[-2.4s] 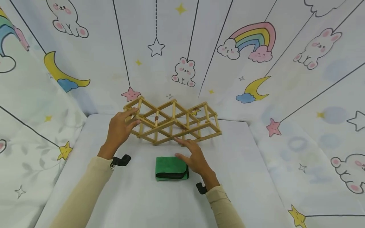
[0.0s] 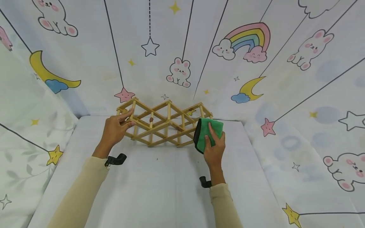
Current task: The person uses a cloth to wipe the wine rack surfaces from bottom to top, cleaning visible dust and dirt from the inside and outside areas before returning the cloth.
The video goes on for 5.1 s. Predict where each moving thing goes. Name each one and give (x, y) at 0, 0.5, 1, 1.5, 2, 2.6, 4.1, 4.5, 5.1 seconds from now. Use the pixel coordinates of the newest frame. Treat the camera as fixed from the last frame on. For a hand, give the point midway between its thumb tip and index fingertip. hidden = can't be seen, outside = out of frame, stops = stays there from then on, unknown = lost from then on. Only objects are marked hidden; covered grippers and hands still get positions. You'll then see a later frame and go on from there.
green cloth with black trim: (208, 135) (198, 140) (192, 146) (218, 144) (214, 144) (175, 152) hidden (159, 148) (185, 140)
right hand: (207, 131) (197, 135) (194, 138) (219, 136) (216, 137) (177, 142) unknown

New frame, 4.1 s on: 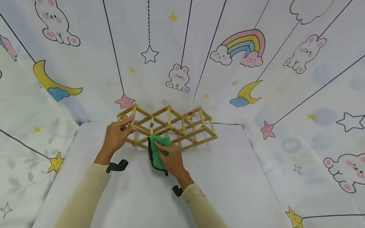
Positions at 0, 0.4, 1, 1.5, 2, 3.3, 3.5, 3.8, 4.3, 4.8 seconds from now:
green cloth with black trim: hidden (159, 152) (185, 143) (170, 151) (165, 158) (147, 153) (142, 154) (135, 157) (132, 161) (129, 163)
left hand: (136, 121) (135, 122) (136, 124) (141, 133) (135, 123) (139, 121) stops

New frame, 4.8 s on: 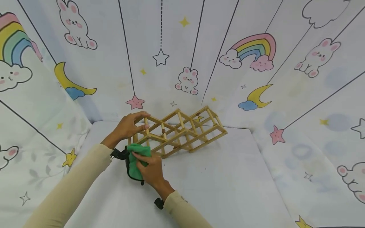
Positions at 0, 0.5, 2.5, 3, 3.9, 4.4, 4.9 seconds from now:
green cloth with black trim: (138, 161) (149, 165) (157, 162) (176, 155) (176, 159) (188, 155) hidden
left hand: (149, 121) (149, 121) (149, 129) (148, 128) (147, 126) stops
right hand: (137, 155) (144, 160) (158, 156) (176, 150) (177, 151) (194, 147) unknown

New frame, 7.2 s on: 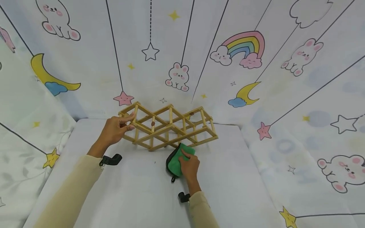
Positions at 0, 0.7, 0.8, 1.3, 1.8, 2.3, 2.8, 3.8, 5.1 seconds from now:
green cloth with black trim: (180, 160) (173, 157) (178, 158) (175, 157) (171, 157) (163, 151) (161, 152) (156, 158) (151, 164)
right hand: (184, 152) (177, 149) (179, 150) (178, 148) (174, 150) (163, 146) (165, 145) (158, 150) (152, 156)

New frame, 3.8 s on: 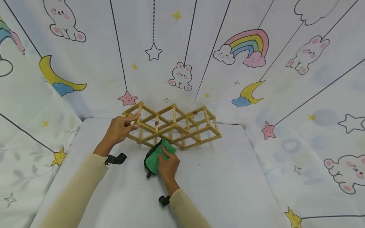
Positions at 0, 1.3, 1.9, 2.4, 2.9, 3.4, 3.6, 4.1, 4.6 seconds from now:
green cloth with black trim: (159, 157) (155, 163) (152, 157) (159, 164) (178, 163) (217, 137) (229, 141) stops
right hand: (162, 150) (156, 155) (152, 149) (159, 156) (180, 154) (218, 131) (225, 134) stops

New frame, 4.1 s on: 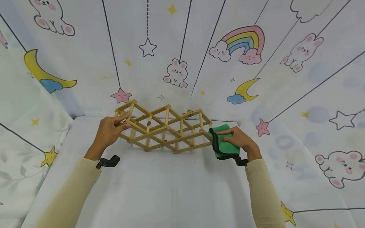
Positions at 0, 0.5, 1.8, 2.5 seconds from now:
green cloth with black trim: (225, 142) (225, 139) hidden (215, 124)

